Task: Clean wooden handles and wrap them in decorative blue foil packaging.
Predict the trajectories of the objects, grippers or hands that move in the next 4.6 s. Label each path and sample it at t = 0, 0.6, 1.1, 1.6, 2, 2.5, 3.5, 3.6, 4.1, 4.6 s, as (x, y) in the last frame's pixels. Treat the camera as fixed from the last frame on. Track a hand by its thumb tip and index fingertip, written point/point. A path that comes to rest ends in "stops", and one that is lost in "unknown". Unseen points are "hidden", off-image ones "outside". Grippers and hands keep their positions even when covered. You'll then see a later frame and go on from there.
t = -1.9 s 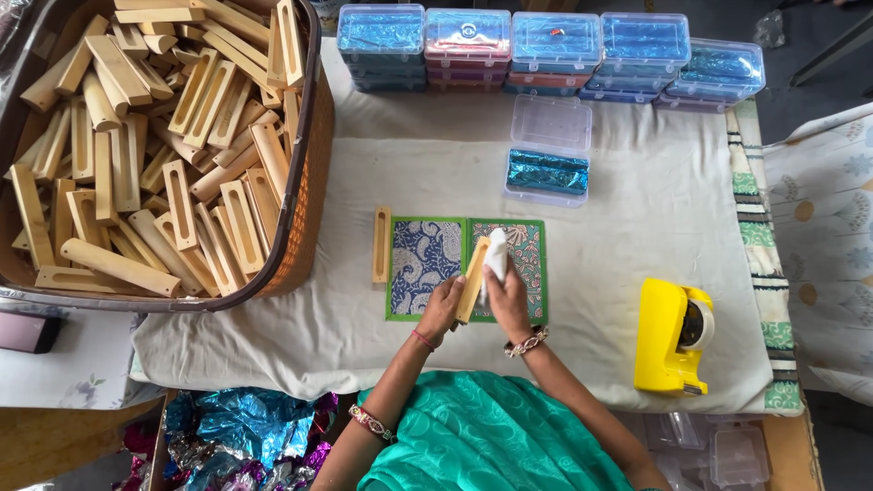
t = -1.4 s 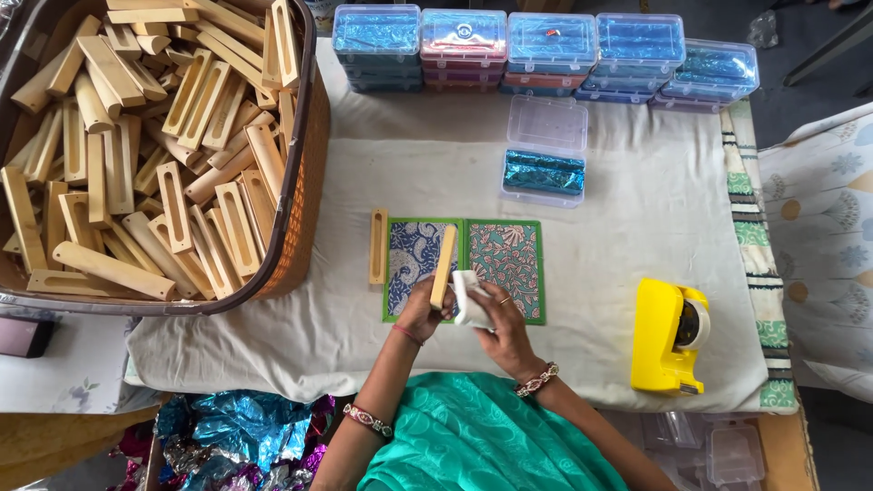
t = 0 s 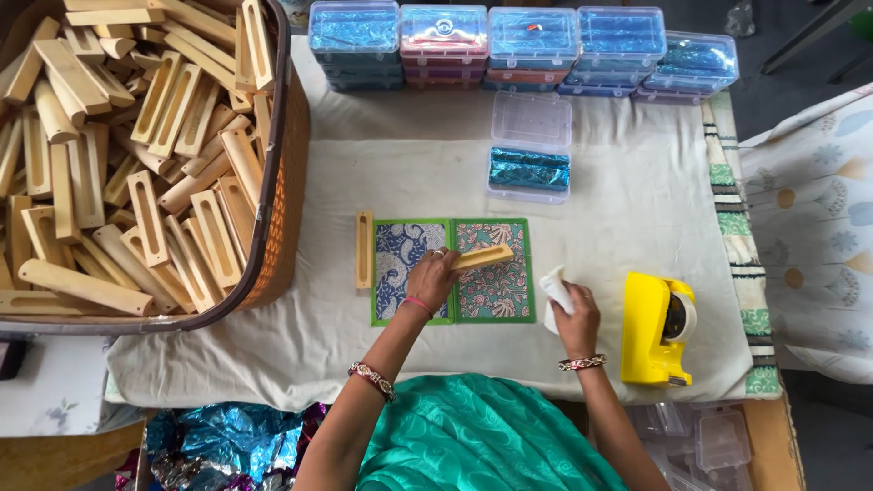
slotted wooden handle: (480, 258) (476, 245) (476, 245) (476, 245) (476, 245) (476, 244) (458, 237) stops
slotted wooden handle: (364, 250) (372, 245) (434, 257) (494, 242) (473, 240) (473, 241) (457, 234) stops
white cleaning cloth: (557, 296) (573, 292) (577, 301) stops
left hand: (461, 272)/(458, 256) (390, 271)/(362, 258) (439, 287)/(443, 277) (425, 294)/(427, 285) stops
right hand: (552, 298)/(563, 281) (570, 298)/(582, 283) (519, 274)/(533, 255) (506, 261)/(507, 234) (493, 254)/(487, 230) (488, 256)/(481, 232) (470, 245)/(460, 223) (468, 243)/(456, 221) (474, 244)/(464, 220) (474, 250)/(466, 217)

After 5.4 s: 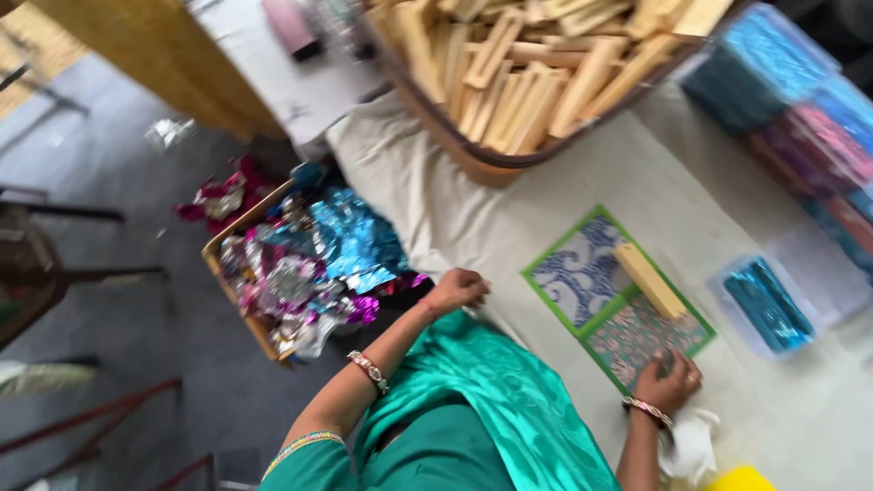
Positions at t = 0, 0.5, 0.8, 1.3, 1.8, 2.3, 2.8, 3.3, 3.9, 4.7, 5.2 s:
blue foil sheet: (357, 239) (335, 268) (318, 270) (249, 270) (256, 268) (214, 238) (253, 243) (261, 242) (246, 229) (324, 211) (398, 215)
crumpled blue foil sheet: hidden hidden hidden hidden hidden hidden hidden (252, 236) (273, 235) (297, 244) (340, 237)
left hand: (488, 285)/(486, 294) (354, 282)/(353, 289) (369, 271)/(361, 275) (385, 291)/(380, 282) (279, 296)/(247, 306) (327, 280)/(316, 274) (340, 300)/(327, 290) (347, 290)/(326, 275) (342, 263)/(341, 245) (332, 266)/(315, 257) (320, 271)/(301, 247)
right hand: (657, 353)/(670, 352) (649, 331)/(664, 321) (604, 307)/(619, 293) (353, 294)/(342, 280) (351, 286)/(335, 261) (320, 274)/(323, 254) (356, 241)/(360, 238) (363, 234)/(349, 226) (394, 242)/(378, 234) (460, 247)/(459, 241) (493, 257)/(492, 249)

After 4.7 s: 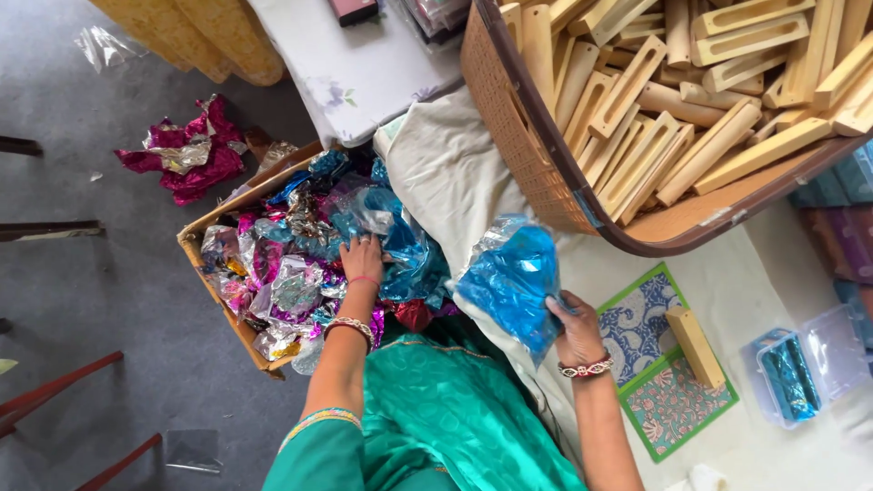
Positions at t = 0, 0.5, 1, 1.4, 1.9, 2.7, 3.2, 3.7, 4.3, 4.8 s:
blue foil sheet: (511, 284) (536, 307) (582, 355) (576, 372) (592, 354) (589, 354) (603, 364) (590, 359) (584, 348) (588, 351)
crumpled blue foil sheet: (393, 245) (461, 268) stops
left hand: (389, 254)/(374, 237) (382, 261)/(371, 228) (592, 326)/(581, 289) (587, 313)/(582, 312) (606, 311)/(606, 296) (403, 221)/(397, 218) (623, 341)/(649, 331) (605, 321)/(605, 319) (574, 293)/(574, 293) (345, 224)/(325, 210)
right hand: (551, 302)/(549, 294) (576, 322)/(575, 311) (610, 356)/(605, 349) (609, 378)/(631, 367) (620, 351)/(615, 356) (632, 358)/(627, 359) (629, 356)/(623, 360) (625, 354)/(618, 361) (625, 354)/(619, 355) (628, 354)/(623, 355)

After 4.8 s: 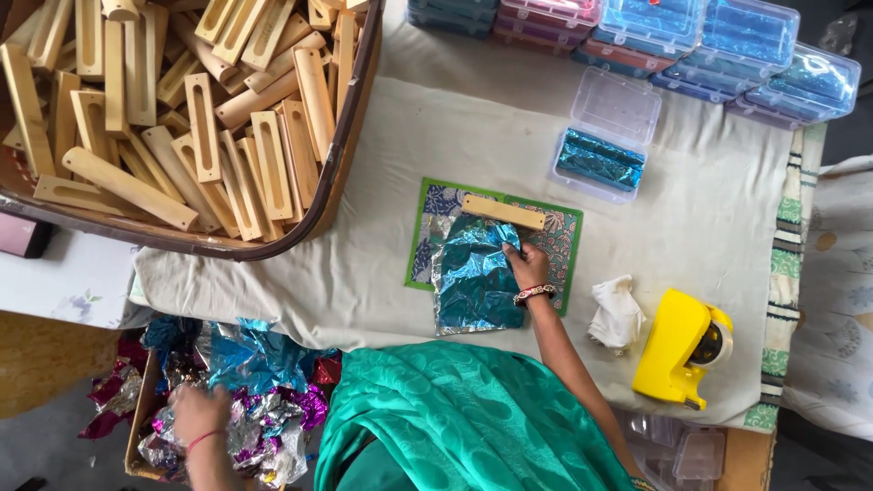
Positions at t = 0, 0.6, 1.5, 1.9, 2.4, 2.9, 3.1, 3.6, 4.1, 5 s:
blue foil sheet: (477, 274) (476, 275) (458, 268) (456, 266) stops
left hand: (219, 380)/(198, 385) (408, 286)/(385, 257) (429, 227)/(429, 225) (430, 226)/(429, 222) (431, 225)/(428, 223) (426, 225)/(423, 224) (407, 223)/(397, 202) (420, 266)/(413, 235) (398, 272)/(409, 254) (392, 302)/(392, 284)
right hand: (505, 246)/(507, 248) (503, 247)/(506, 249) (495, 272)/(504, 248) (443, 288)/(437, 272) (444, 302)/(439, 284) (453, 265)/(455, 235) (450, 266)/(456, 234) (448, 268)/(454, 234) (446, 269)/(450, 240) (418, 318)/(416, 292)

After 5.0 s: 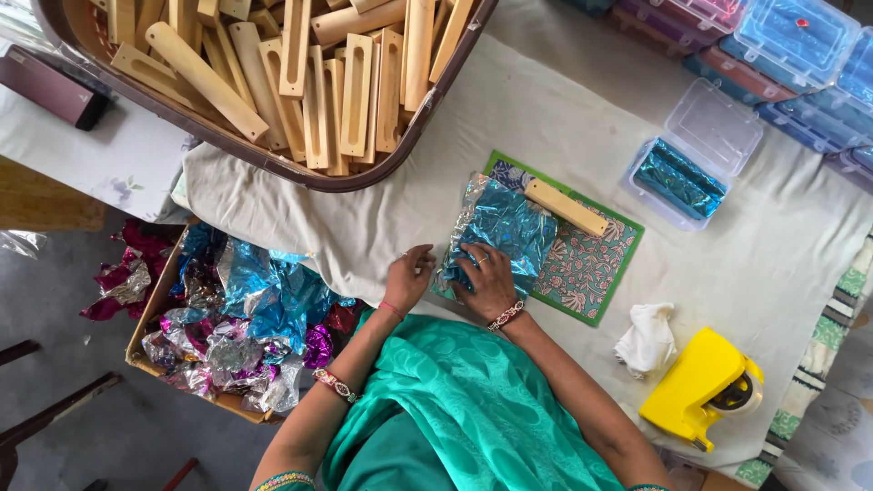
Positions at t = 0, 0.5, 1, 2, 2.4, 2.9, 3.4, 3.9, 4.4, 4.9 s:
slotted wooden handle: (565, 211) (565, 211) (565, 211) (565, 211) (565, 211) (565, 211) (565, 211) (565, 211) (556, 202) (652, 257)
slotted wooden handle: (566, 206) (566, 206) (566, 206) (566, 206) (566, 206) (566, 206) (566, 206) (566, 206) (557, 197) (655, 253)
left hand: (427, 264)/(431, 246) (452, 261)/(446, 238) (447, 263)/(443, 263) (443, 236)/(445, 228) (460, 225)/(464, 220) (493, 256)/(505, 242) (504, 270)/(504, 220) stops
right hand: (451, 287)/(457, 260) (474, 253)/(475, 250) (495, 236)/(496, 239) (490, 257)/(481, 249) (478, 283)/(480, 282) (475, 300)/(468, 278) (513, 250)/(530, 217) (532, 263)/(550, 248) (567, 218)/(567, 185) (603, 232)/(613, 211)

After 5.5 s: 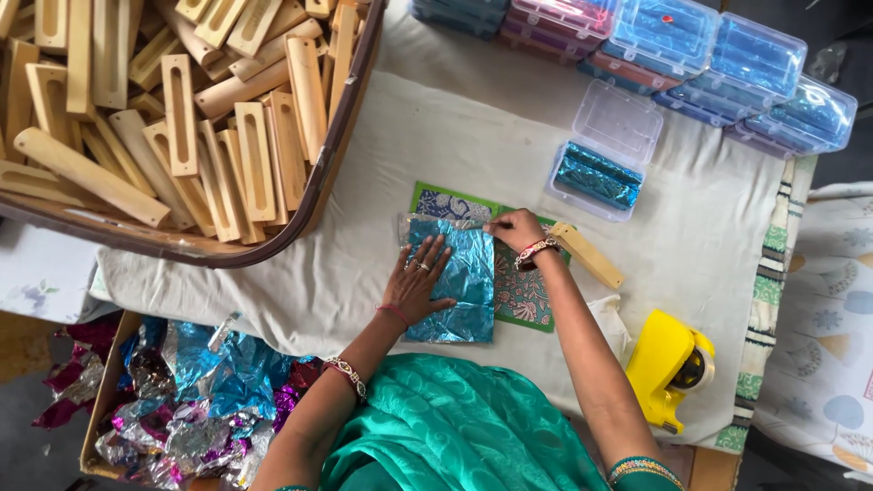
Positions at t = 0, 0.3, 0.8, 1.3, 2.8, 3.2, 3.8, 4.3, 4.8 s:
slotted wooden handle: (587, 258) (587, 258) (587, 258) (587, 258) (571, 254) (539, 239) (465, 225) (462, 227) (456, 227)
slotted wooden handle: (589, 254) (589, 254) (589, 254) (589, 254) (574, 250) (542, 236) (467, 221) (463, 223) (458, 223)
blue foil sheet: (449, 280) (457, 261) stops
left hand: (455, 302)/(447, 246) (464, 274)/(465, 227) (461, 274)/(464, 228) (464, 275)/(466, 228) (464, 274)/(465, 228) (463, 274)/(466, 229) (457, 278)/(455, 229) (456, 309)/(457, 273) (456, 312)/(460, 274)
right hand: (484, 231)/(489, 227) (510, 226)/(511, 223) (469, 267)/(485, 231) (455, 299)/(472, 253) (568, 261)/(578, 238) (534, 252)/(550, 226) (467, 237)/(474, 209) (468, 238)/(470, 211) (466, 238)/(464, 211)

